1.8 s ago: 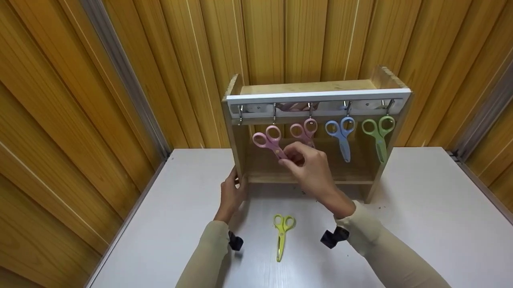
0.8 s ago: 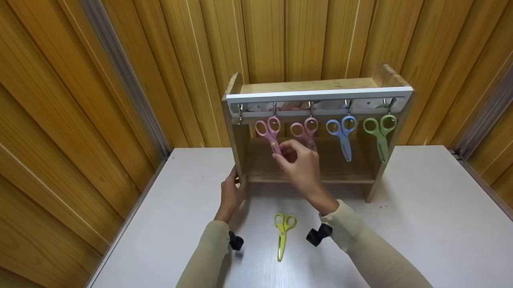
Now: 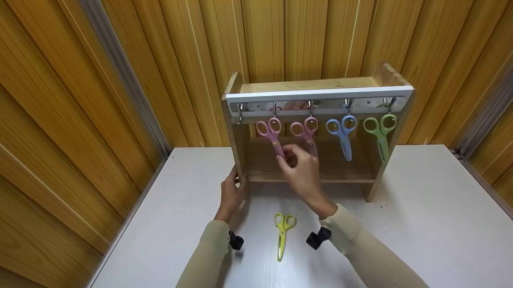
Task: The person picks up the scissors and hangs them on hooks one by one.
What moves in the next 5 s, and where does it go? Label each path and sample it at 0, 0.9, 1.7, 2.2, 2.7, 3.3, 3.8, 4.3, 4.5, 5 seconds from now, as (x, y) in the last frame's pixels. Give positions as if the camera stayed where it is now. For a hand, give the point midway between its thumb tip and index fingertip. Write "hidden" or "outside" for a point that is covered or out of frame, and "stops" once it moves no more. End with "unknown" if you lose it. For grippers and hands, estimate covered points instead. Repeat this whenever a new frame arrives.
right hand: (283, 157) (284, 158) (285, 165) (284, 195) (283, 223) (283, 235) (287, 236) (298, 234) stops

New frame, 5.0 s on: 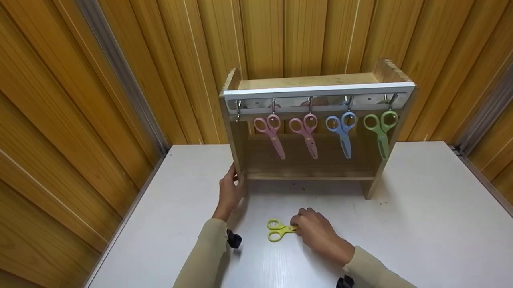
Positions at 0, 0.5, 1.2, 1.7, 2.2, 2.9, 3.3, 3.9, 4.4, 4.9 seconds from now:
yellow scissors: (285, 230) (285, 229) (281, 215) (262, 180) (245, 153) (239, 137) stops
right hand: (298, 233) (300, 233) (295, 218) (275, 187) (257, 164) (249, 151) (249, 149) (251, 150) (252, 156) (253, 157)

